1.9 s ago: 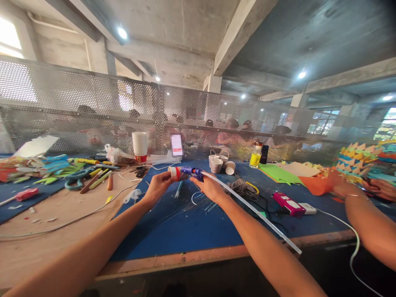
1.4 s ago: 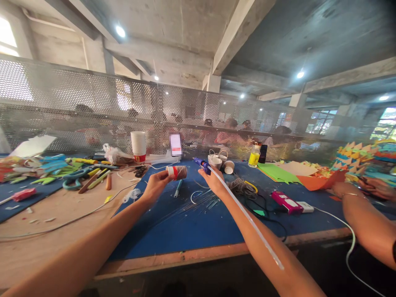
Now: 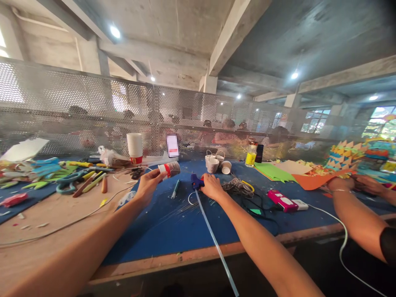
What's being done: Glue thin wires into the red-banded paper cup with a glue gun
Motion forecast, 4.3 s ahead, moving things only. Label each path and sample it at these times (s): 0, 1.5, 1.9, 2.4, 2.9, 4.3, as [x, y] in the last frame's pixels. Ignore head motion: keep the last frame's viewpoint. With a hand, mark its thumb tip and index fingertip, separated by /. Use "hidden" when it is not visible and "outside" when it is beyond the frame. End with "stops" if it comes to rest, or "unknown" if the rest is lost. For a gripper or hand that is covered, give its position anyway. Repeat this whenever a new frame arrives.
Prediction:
red-banded paper cup wrapped in twine: [169, 169] [184, 183] [187, 185] stops
left hand: [168, 171]/[169, 169] [183, 183]/[186, 181] [185, 186]/[188, 185] stops
right hand: [200, 187]/[202, 179] [191, 173]/[192, 174] stops

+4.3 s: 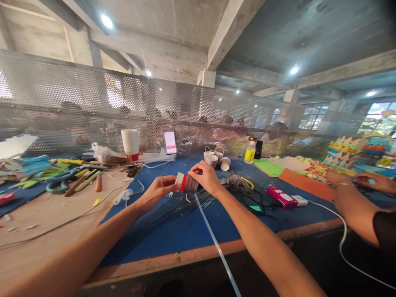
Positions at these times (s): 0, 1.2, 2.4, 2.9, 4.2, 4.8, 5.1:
red-banded paper cup wrapped in twine: [186, 183] [187, 185] [179, 176] [181, 179] [174, 170] [169, 167] [169, 167]
blue glue gun with long glue stick: [200, 187] [200, 187] [200, 187] [200, 187] [200, 187] [193, 184] [193, 183]
left hand: [182, 186]/[186, 185] [182, 187]/[186, 186] [172, 175]/[176, 175] [174, 177]/[176, 179] [169, 171]/[172, 171] [166, 169]/[168, 168] [165, 168]/[167, 167]
right hand: [189, 172]/[191, 174] [189, 176]/[191, 176] [186, 176]/[186, 170] [194, 180]/[186, 170] [185, 179]/[184, 186] [205, 178]/[201, 176] [201, 184]/[198, 182]

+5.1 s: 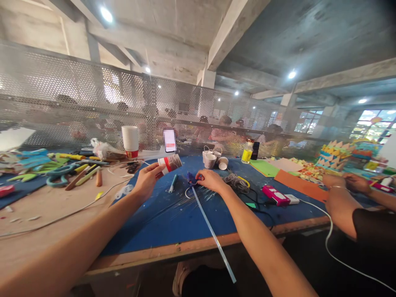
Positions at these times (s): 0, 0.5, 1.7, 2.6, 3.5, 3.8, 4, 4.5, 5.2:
blue glue gun with long glue stick: [193, 179] [192, 180] [198, 174] [189, 166] [186, 168] stops
left hand: [167, 165]/[168, 164] [165, 165]/[166, 165] [163, 165]/[162, 166] [171, 169]/[174, 167] stops
right hand: [199, 182]/[197, 180] [201, 179]/[200, 177] [203, 186]/[199, 180] [186, 172]/[187, 173] [184, 174]/[192, 176] [183, 175]/[187, 177] [183, 175]/[185, 176] stops

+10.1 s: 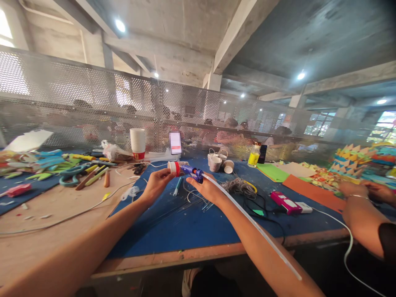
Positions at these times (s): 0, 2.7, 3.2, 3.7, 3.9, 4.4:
red-banded paper cup wrapped in twine: [178, 168] hidden [168, 160] [180, 165] [181, 166] [183, 168]
blue glue gun with long glue stick: [194, 173] [181, 196] [189, 185] [198, 181] [196, 182] [203, 189]
right hand: [189, 178]/[192, 180] [184, 208]/[180, 196] [190, 193]/[189, 182] [200, 187]/[201, 178] [198, 189]/[199, 180] [195, 180]/[195, 172]

